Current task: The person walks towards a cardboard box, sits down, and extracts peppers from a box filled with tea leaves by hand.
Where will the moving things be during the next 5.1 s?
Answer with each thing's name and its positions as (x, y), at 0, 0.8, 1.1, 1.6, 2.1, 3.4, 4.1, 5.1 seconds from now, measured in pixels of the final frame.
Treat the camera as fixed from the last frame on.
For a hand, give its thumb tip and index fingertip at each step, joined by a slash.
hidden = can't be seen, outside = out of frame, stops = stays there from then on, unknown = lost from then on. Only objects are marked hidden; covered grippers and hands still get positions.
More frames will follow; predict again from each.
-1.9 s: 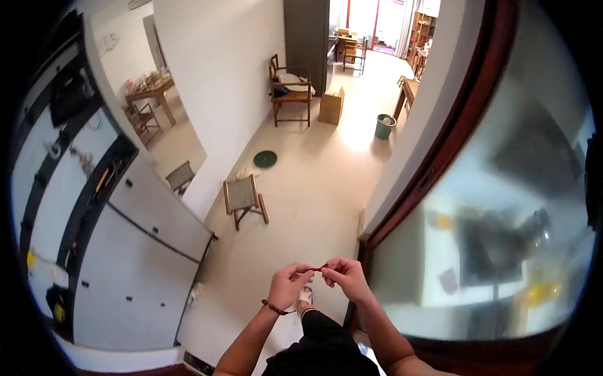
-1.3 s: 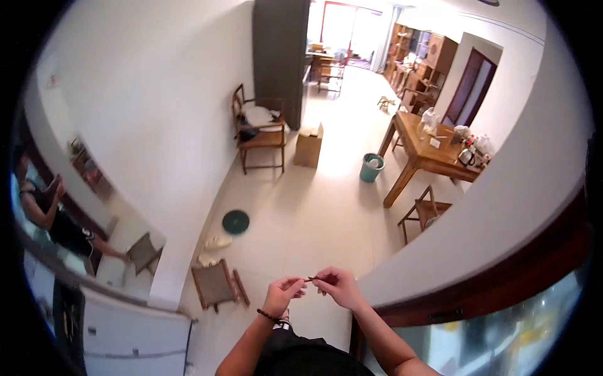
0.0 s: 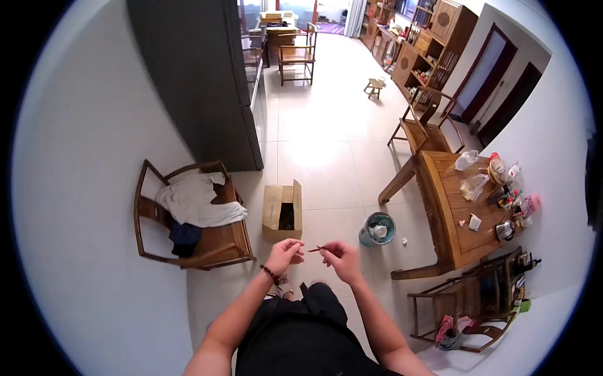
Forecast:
dried red chili pepper: (316, 249) (306, 145) (308, 158) (307, 169) (316, 174) (279, 188) (295, 182) (302, 185)
left hand: (298, 244)/(303, 244) (291, 146)/(294, 146) (277, 145)/(278, 148) (278, 148)/(278, 151) (281, 154)/(280, 158) (281, 177)/(281, 182) (294, 180)/(296, 182) (299, 183)/(303, 182)
right hand: (321, 251)/(322, 250) (311, 146)/(311, 147) (310, 160)/(312, 161) (311, 170)/(311, 172) (319, 177)/(319, 178) (281, 189)/(281, 190) (296, 183)/(296, 184) (301, 184)/(306, 185)

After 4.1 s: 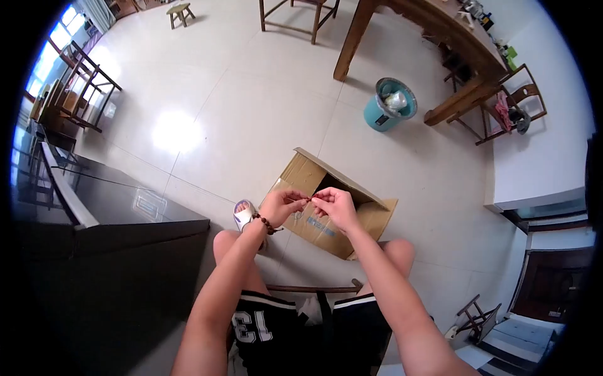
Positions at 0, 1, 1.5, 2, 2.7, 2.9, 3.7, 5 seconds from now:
dried red chili pepper: (309, 199) (317, 188) (339, 180) (340, 186) (333, 196) (339, 196) (340, 194) (342, 186)
left hand: (303, 201)/(305, 198) (310, 190)/(310, 181) (332, 182)/(333, 173) (339, 188)/(339, 181) (331, 198)/(332, 191) (335, 196)/(336, 190) (336, 191)/(337, 195) (336, 185)/(339, 184)
right hand: (313, 199)/(314, 199) (320, 190)/(320, 179) (337, 183)/(335, 176) (343, 187)/(340, 186) (335, 196)/(333, 196) (340, 195)/(337, 197) (344, 192)/(342, 190) (346, 185)/(343, 183)

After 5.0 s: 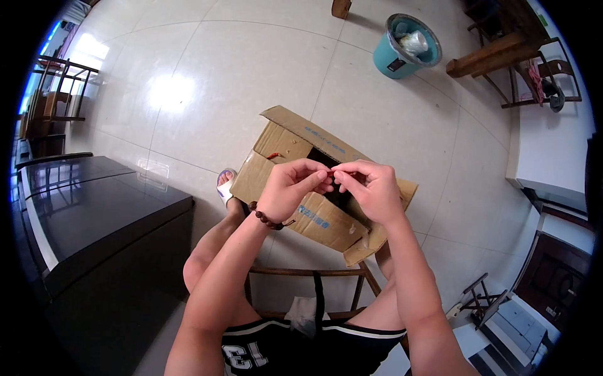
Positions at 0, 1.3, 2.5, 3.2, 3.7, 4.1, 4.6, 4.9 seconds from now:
dried red chili pepper: (333, 174) (345, 173) (366, 171) (363, 171) (360, 172) (347, 176) (337, 179) (336, 177)
small red chili piece: hidden (321, 167) hidden hidden (317, 171) (308, 174) (297, 177) (285, 174)
left hand: (322, 173)/(329, 169) (314, 164)/(319, 165) (317, 177)/(312, 174) (317, 175)/(310, 173) (314, 175)/(314, 167) (314, 178)/(312, 173) (298, 178)/(297, 175) (282, 174)/(278, 171)
right hand: (338, 174)/(334, 170) (346, 175)/(346, 172) (353, 168)/(353, 165) (352, 170)/(350, 164) (348, 169)/(346, 161) (342, 177)/(340, 168) (333, 179)/(333, 174) (334, 178)/(336, 175)

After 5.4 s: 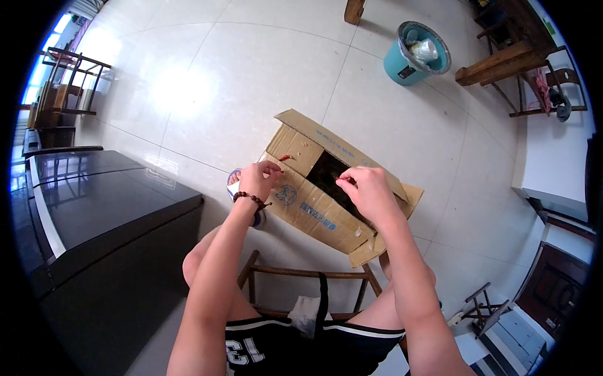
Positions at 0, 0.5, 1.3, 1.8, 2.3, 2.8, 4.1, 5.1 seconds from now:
left hand: (276, 173)/(276, 170) (267, 175)/(271, 168) (325, 184)/(327, 172) (340, 187)/(339, 174) (340, 186)/(342, 174) (341, 188)/(339, 174) (345, 178)/(344, 170) (326, 204)/(318, 189)

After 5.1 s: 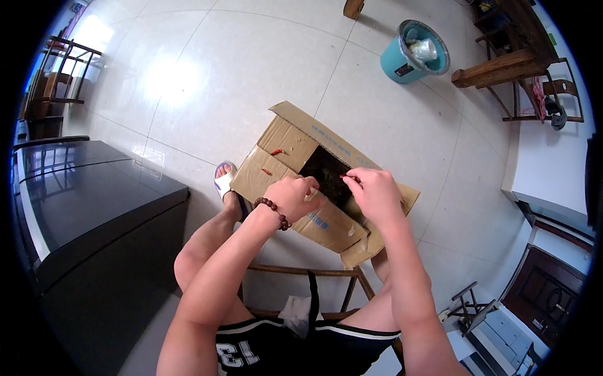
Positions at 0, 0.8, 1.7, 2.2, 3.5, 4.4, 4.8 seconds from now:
left hand: (321, 203)/(312, 188) (319, 207)/(309, 187) (318, 207)/(310, 186) (339, 187)/(338, 175) (325, 189)/(328, 177) (334, 178)/(332, 175) (332, 176)/(330, 182)
right hand: (348, 179)/(350, 174) (344, 179)/(343, 174) (340, 178)/(344, 178) (343, 172)/(343, 188) (344, 180)/(348, 182) (343, 181)/(344, 180) (338, 182)/(342, 180)

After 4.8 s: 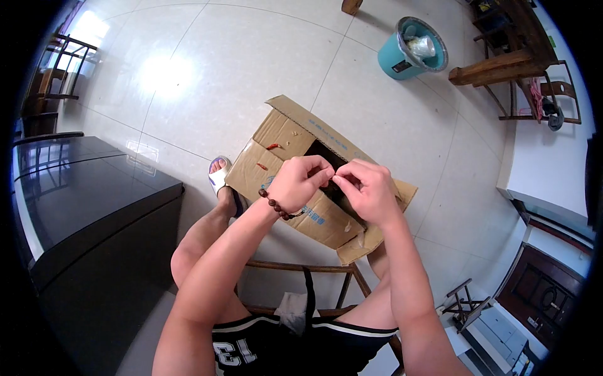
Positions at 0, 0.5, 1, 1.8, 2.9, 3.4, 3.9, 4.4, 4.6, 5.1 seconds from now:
dried red chili pepper: (335, 175) (337, 168) (337, 171) (330, 173) (329, 179) (315, 163) (324, 161) (336, 171) (337, 171) (339, 165)
left hand: (330, 171)/(328, 177) (330, 169)/(328, 170) (331, 171)/(328, 175) (328, 167)/(330, 174) (325, 176)/(326, 172) (312, 161)/(311, 161) (316, 156)/(324, 161) (327, 161)/(330, 167) (328, 163)/(333, 167) (333, 168)/(337, 161)
right hand: (336, 177)/(340, 175) (338, 174)/(339, 166) (338, 175)/(339, 169) (336, 172)/(339, 169) (333, 177)/(338, 176) (327, 185)/(329, 188) (347, 183)/(345, 178) (336, 176)/(334, 157) (334, 180)/(333, 165) (340, 171)/(340, 160)

